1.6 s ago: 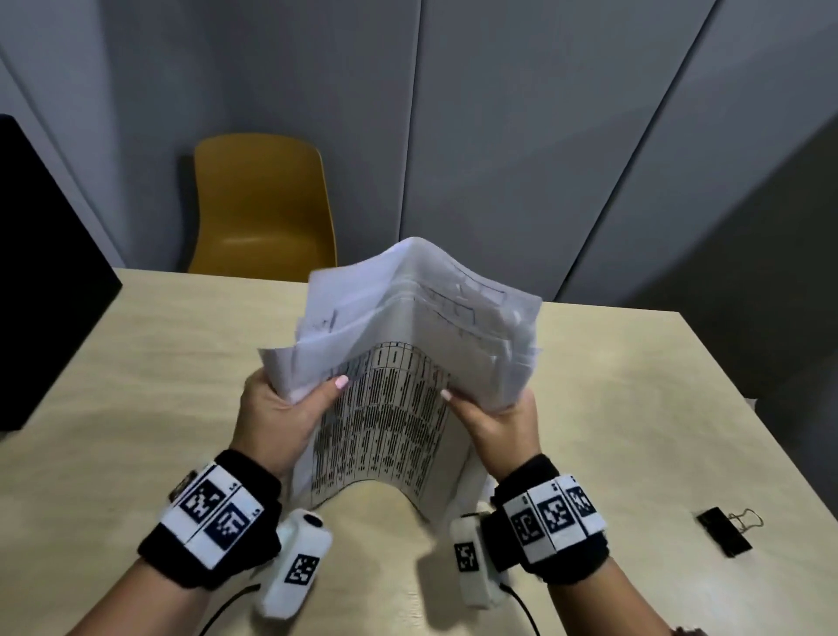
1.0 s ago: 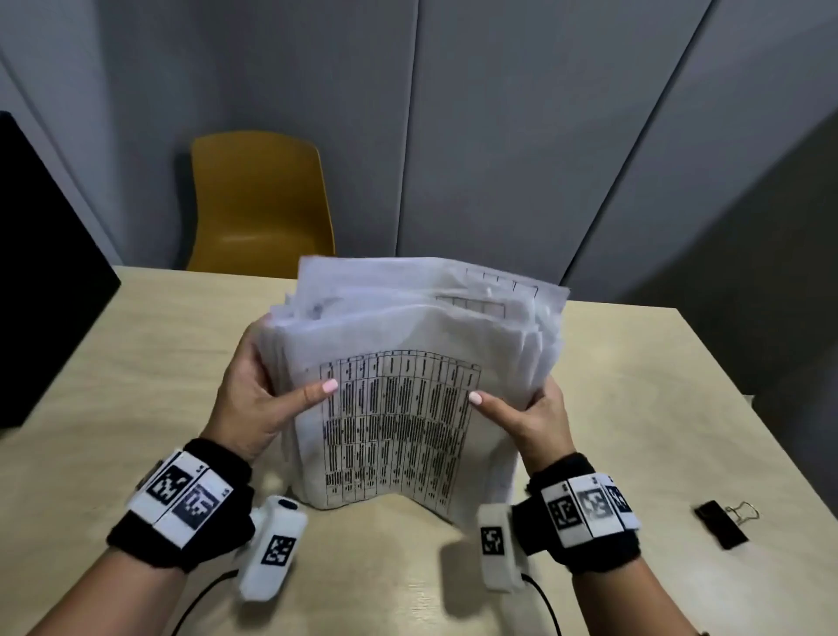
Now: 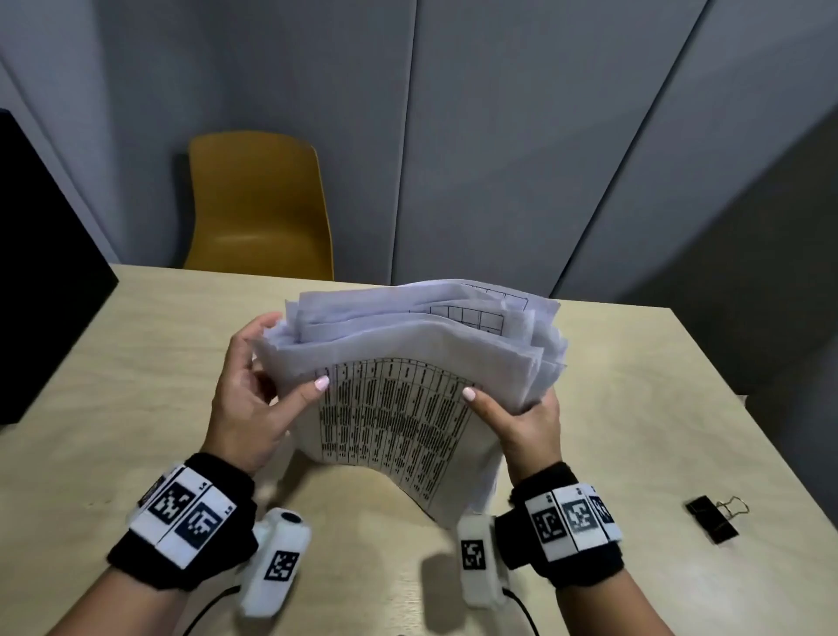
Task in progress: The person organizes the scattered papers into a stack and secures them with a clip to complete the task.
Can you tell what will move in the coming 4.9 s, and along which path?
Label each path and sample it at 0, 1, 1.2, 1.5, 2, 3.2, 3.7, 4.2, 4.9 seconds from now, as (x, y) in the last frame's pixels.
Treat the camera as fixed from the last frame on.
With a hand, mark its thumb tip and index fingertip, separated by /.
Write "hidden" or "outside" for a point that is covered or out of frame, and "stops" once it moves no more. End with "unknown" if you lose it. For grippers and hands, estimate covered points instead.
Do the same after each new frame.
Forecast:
left hand: (323, 391)/(284, 322) (327, 359)/(294, 299) (330, 360)/(320, 300) (329, 361)/(320, 308) (320, 364)/(310, 309) (315, 358)/(309, 315) (329, 380)/(318, 331) (346, 391)/(345, 362) (297, 353)/(231, 282)
right hand: (464, 397)/(490, 359) (473, 359)/(492, 320) (468, 361)/(497, 308) (457, 364)/(487, 299) (475, 355)/(498, 323) (473, 369)/(491, 317) (452, 403)/(472, 366) (445, 395)/(457, 375) (468, 374)/(548, 305)

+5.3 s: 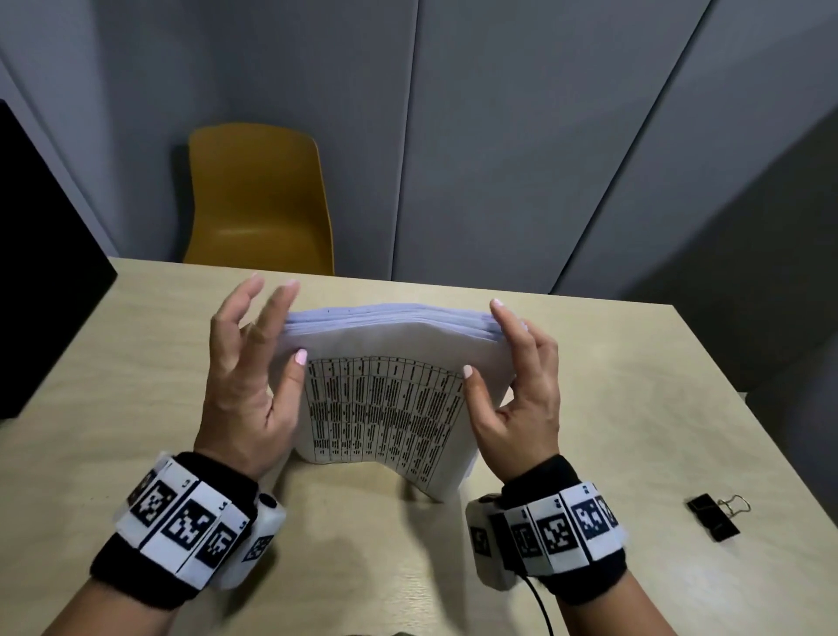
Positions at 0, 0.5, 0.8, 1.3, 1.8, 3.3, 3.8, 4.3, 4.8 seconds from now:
stack of printed white papers: (388, 393) (383, 391) (393, 371) (387, 389) (388, 387) (388, 390) (390, 399) (363, 336) (385, 385)
left hand: (298, 350)/(293, 286) (322, 369)/(263, 287) (342, 357)/(333, 326) (294, 330)/(263, 287) (296, 298)/(276, 285) (333, 395)/(326, 369) (328, 423)/(340, 415) (342, 403)/(340, 378) (299, 386)/(294, 375)
right hand: (476, 367)/(493, 308) (458, 384)/(486, 330) (456, 375)/(466, 353) (492, 338)/(491, 325) (501, 307)/(497, 334) (434, 406)/(443, 392) (433, 439)/(438, 428) (447, 415)/(447, 394) (478, 418)/(477, 403)

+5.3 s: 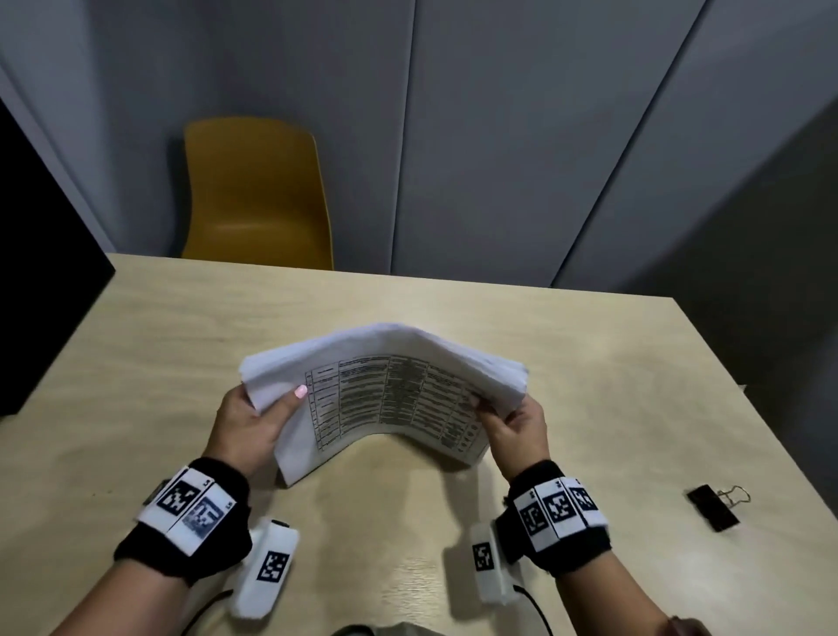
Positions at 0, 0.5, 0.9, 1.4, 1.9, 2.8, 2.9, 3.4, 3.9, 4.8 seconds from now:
left hand: (307, 389)/(304, 378) (313, 377)/(313, 364) (278, 318)/(284, 334) (274, 313)/(280, 341) (285, 315)/(282, 351) (273, 314)/(276, 361) (262, 314)/(269, 362) (298, 393)/(281, 346) (312, 403)/(303, 386) (317, 419)/(303, 398)
right hand: (471, 403)/(475, 384) (470, 393)/(483, 372) (493, 324)/(493, 344) (488, 328)/(520, 330) (490, 344)/(495, 350) (502, 335)/(493, 366) (505, 340)/(496, 365) (460, 425)/(506, 334) (456, 420)/(462, 394) (457, 435)/(457, 424)

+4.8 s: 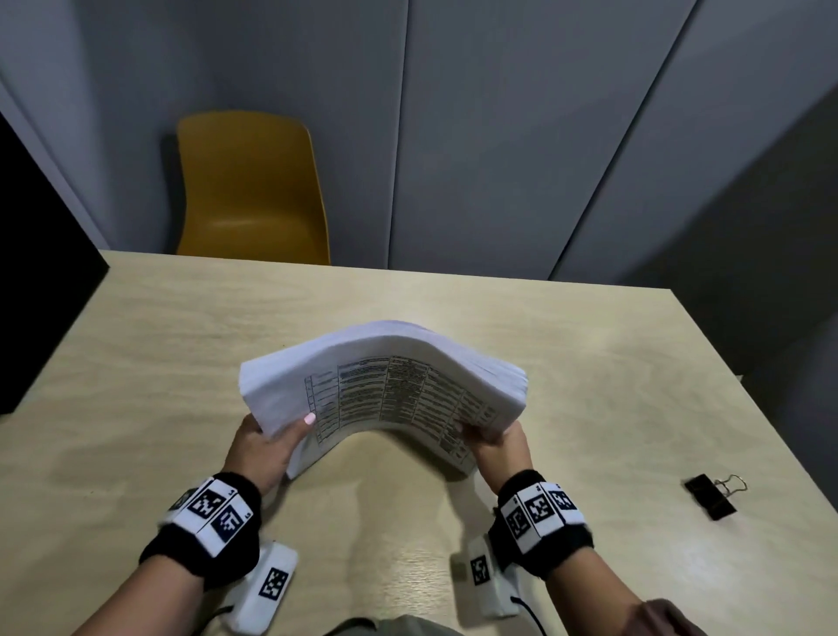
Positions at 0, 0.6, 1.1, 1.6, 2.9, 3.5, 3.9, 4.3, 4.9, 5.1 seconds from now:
stack of printed white papers: (386, 380) (383, 380) (410, 371) (399, 376) (394, 377) (399, 373) (398, 373) (402, 363) (402, 384) (400, 378)
left hand: (314, 413)/(301, 392) (323, 401)/(314, 392) (262, 410)/(290, 350) (345, 372)/(341, 340) (293, 301)/(304, 280) (322, 330)/(340, 277) (329, 331)/(293, 244) (351, 361)/(349, 340) (354, 410)/(347, 371) (350, 393)/(341, 373)
right hand: (455, 428)/(455, 417) (454, 390)/(535, 359) (470, 384)/(472, 374) (449, 366)/(468, 339) (502, 317)/(499, 296) (494, 330)/(479, 283) (486, 331)/(533, 263) (462, 357)/(460, 341) (449, 405)/(451, 384) (446, 400)/(451, 397)

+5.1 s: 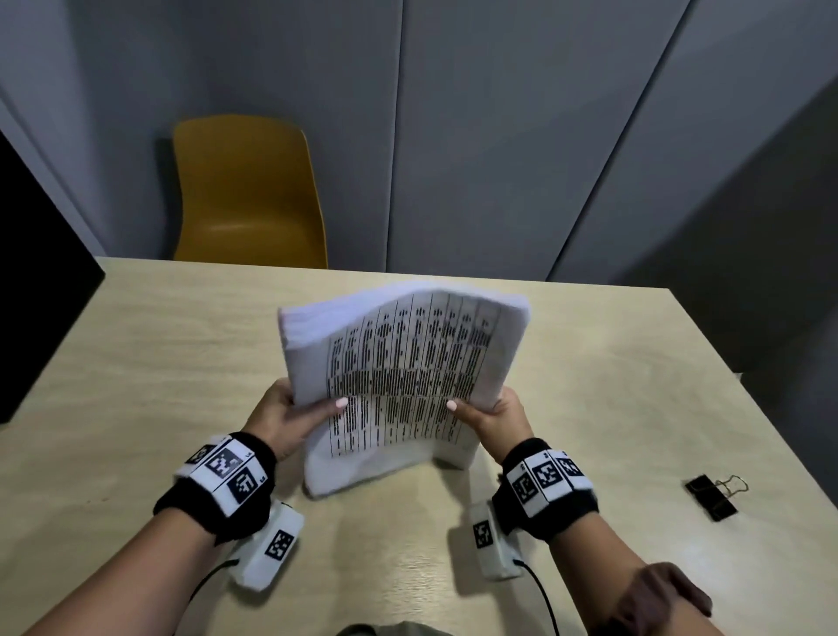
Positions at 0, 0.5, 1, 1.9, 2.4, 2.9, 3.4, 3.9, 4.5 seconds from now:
stack of printed white papers: (398, 384) (400, 473) (417, 482) (418, 491) (405, 505) (412, 509) (417, 511) (416, 515) (415, 518)
black binder clip: (712, 497) (712, 497) (712, 497) (489, 470) (441, 488) (448, 431) (436, 403) (417, 412) (422, 417)
left hand: (347, 399)/(338, 380) (364, 478)/(345, 460) (383, 483)/(363, 460) (387, 488)/(362, 469) (365, 510)/(352, 492) (365, 509)/(352, 504) (366, 511)/(352, 518) (368, 514)/(356, 515) (368, 514)/(359, 509)
right hand: (444, 405)/(449, 402) (445, 486)/(456, 473) (683, 448)/(656, 461) (497, 453)/(499, 446) (436, 471)/(450, 472) (457, 430)/(452, 392) (445, 383)/(431, 372) (430, 419)/(410, 367) (419, 453)/(409, 429)

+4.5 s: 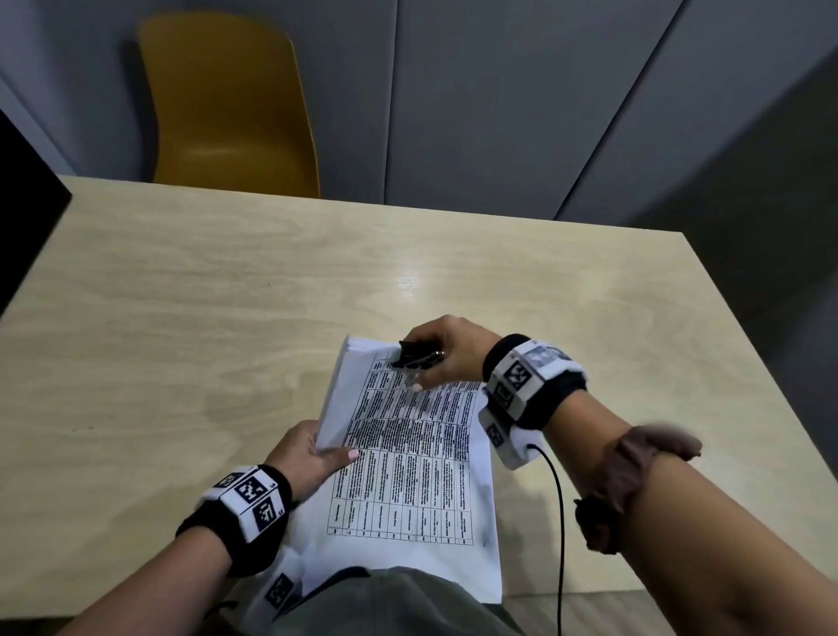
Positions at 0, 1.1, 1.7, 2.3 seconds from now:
stack of printed white papers: (406, 452) (404, 429) (381, 394) (382, 384)
black binder clip: (416, 354) (433, 324) (374, 278) (371, 296)
left hand: (359, 448)/(350, 443) (355, 398)/(364, 389) (304, 365)/(323, 357) (315, 365)/(306, 337)
right hand: (412, 391)/(402, 366) (416, 338)/(430, 321) (463, 346)/(486, 325) (451, 377)/(462, 352)

